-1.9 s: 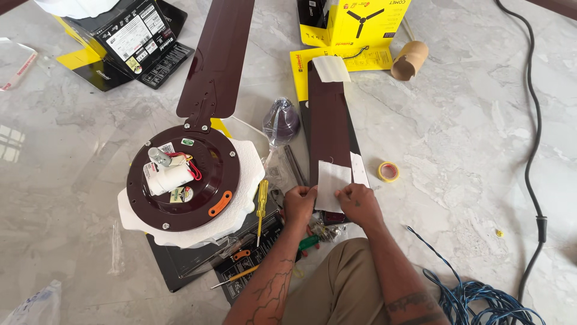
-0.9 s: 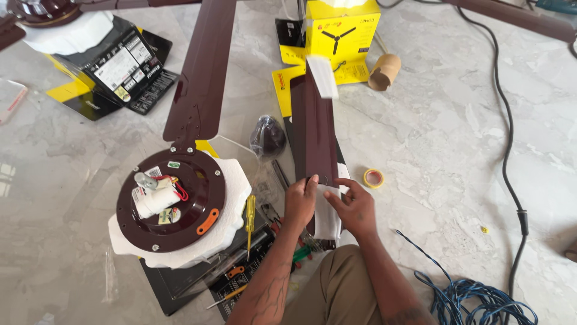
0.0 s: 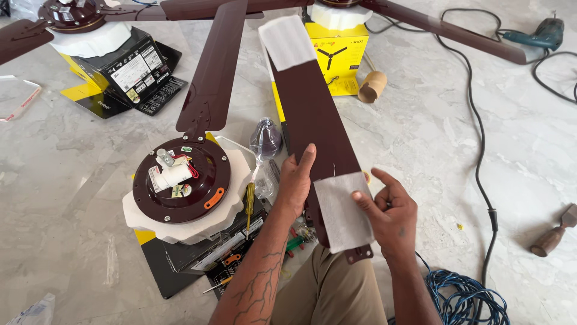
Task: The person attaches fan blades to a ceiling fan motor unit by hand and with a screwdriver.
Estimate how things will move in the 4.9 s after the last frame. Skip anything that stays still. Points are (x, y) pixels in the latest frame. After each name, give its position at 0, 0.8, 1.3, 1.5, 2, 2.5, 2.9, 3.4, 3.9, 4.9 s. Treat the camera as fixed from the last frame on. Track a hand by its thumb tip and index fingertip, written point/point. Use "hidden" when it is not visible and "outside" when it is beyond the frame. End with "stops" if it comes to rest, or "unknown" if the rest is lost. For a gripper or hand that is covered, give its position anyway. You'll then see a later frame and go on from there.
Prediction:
maroon fan blade: (316, 135) (318, 128) (331, 138) (334, 168) (340, 194) (338, 195) (348, 211) (335, 230) (304, 274) (301, 272)
white foam sleeve: (343, 212) (335, 274) (396, 188) (383, 201) stops
white foam sleeve: (288, 42) (296, 23) (333, 32) (350, 59) (377, 87) (469, 148) (452, 163) stops
left hand: (311, 146)/(320, 156) (310, 138)/(312, 157) (319, 156)/(320, 175) (318, 185)/(315, 203) (315, 216)/(295, 234) (312, 216)/(293, 235) (300, 235)/(307, 242) (255, 245)/(282, 220) (266, 258)/(278, 255) (278, 259)/(281, 272)
right hand: (355, 194)/(372, 175) (354, 252)/(360, 255) (430, 169)/(449, 169) (393, 97)/(375, 110) (392, 58)/(390, 64) (439, 124)/(398, 124) (386, 175)/(378, 177) (390, 246)/(374, 251) (332, 291)/(325, 288) (243, 206)/(244, 196)

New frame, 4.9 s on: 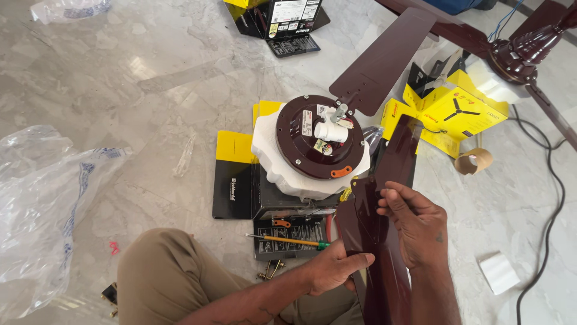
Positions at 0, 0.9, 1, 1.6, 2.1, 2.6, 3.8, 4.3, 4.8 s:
maroon fan blade: (386, 280) (372, 263) (369, 262) (367, 257) (371, 255) (370, 253) (382, 253) stops
left hand: (371, 256)/(359, 267) (364, 248)/(347, 270) (363, 247)/(354, 266) (363, 249)/(346, 268) (366, 251)/(350, 264) (368, 249)/(365, 254) (373, 251)/(356, 263) (373, 247)/(360, 258) (373, 245)/(365, 261)
right hand: (390, 195)/(389, 186) (360, 177)/(360, 170) (361, 177)/(361, 170) (360, 172)/(359, 174) (362, 168)/(362, 170) (364, 171)/(364, 172) (347, 164)/(349, 159) (347, 167)/(353, 163) (344, 165)/(352, 164)

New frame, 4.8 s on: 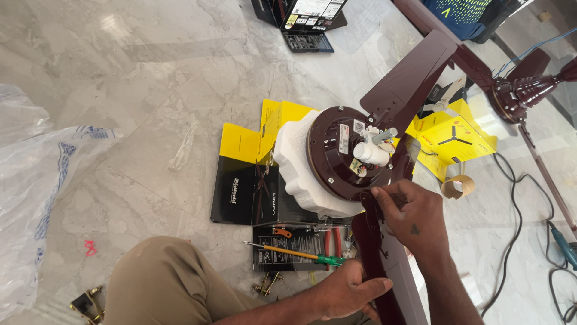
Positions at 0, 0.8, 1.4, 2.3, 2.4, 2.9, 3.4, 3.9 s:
left hand: (389, 281)/(374, 294) (389, 283)/(380, 294) (386, 281)/(391, 283) (386, 282)/(388, 289) (388, 282)/(387, 290) (386, 280)/(369, 290) (387, 280)/(385, 291) (388, 283)/(393, 278)
right hand: (375, 193)/(381, 193) (377, 193)/(383, 188) (379, 196)/(379, 188) (375, 190)/(381, 190) (372, 192)/(381, 193) (366, 201)/(371, 186) (368, 210)/(371, 189) (376, 193)/(381, 191)

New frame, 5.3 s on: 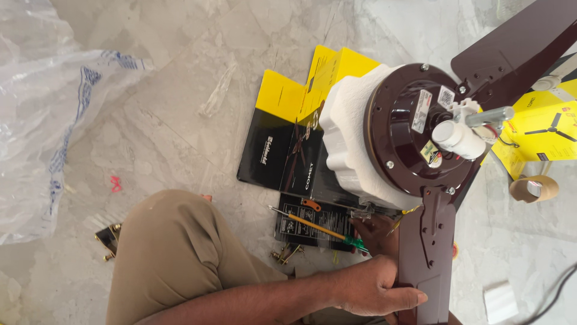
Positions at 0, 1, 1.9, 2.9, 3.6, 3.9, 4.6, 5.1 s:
maroon fan blade: (424, 293) (432, 302) (434, 311) (448, 322) outside outside outside outside
small silver screw: hidden hidden (442, 197) (438, 206) (437, 206) (433, 208) hidden hidden
left hand: (420, 298)/(417, 305) (427, 307)/(435, 307) (432, 300)/(425, 306) (444, 317)/(434, 304) (449, 324)/(446, 313) (441, 321)/(453, 305) (434, 308)/(405, 306) (435, 319)/(434, 315)
right hand: (352, 220)/(356, 222) (412, 211)/(403, 216) (450, 213)/(454, 195) (448, 221)/(444, 204) (440, 215)/(443, 205) (437, 220)/(437, 205) (429, 207)/(441, 209) (429, 209)/(442, 202)

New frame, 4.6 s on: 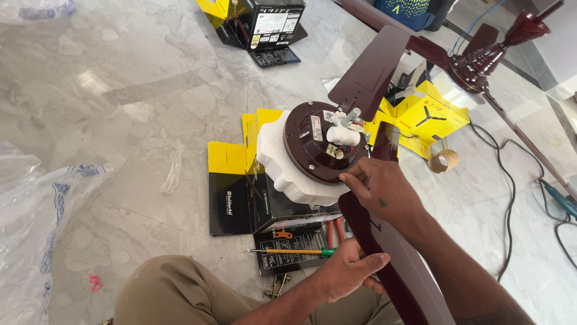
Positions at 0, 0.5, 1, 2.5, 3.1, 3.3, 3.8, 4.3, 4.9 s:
maroon fan blade: (399, 269) (404, 279) (401, 280) (380, 250) (383, 264) (382, 260) (381, 262) (390, 266) (386, 264)
green-handled screwdriver with yellow shaft: (302, 252) (302, 252) (302, 252) (306, 241) (547, 211) (499, 232) (572, 173) (487, 149) (474, 100)
left hand: (386, 252)/(371, 264) (385, 254)/(389, 257) (380, 254)/(372, 264) (386, 286)/(393, 279) (389, 275)/(390, 265) (391, 273)/(391, 261) (387, 274)/(388, 262) (385, 238)/(375, 227) (378, 250)/(374, 232)
right hand: (343, 179)/(351, 178) (341, 179)/(349, 173) (343, 182)/(349, 178) (254, 239)/(252, 233) (419, 224)/(398, 209) (368, 275)/(357, 262) (367, 306)/(361, 291) (552, 143)/(576, 119) (521, 66)/outside

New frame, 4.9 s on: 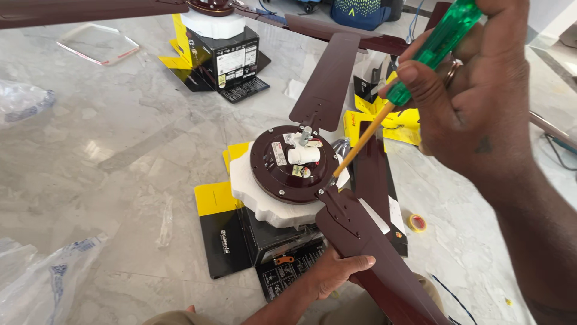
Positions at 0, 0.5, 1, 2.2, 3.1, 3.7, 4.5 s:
green-handled screwdriver with yellow shaft: (389, 107) (387, 107) (390, 107) (388, 106) (411, 117) (394, 119) (397, 120)
left hand: (372, 261)/(369, 240) (373, 260)/(373, 240) (374, 260)/(373, 242) (376, 260)/(377, 245) (382, 262)/(388, 255) stops
right hand: (407, 72)/(457, 14) (396, 74)/(442, 31) (402, 69)/(443, 32) (392, 59)/(414, 16) (419, 109)/(428, 78) (406, 116)/(425, 89) (415, 118)/(425, 101)

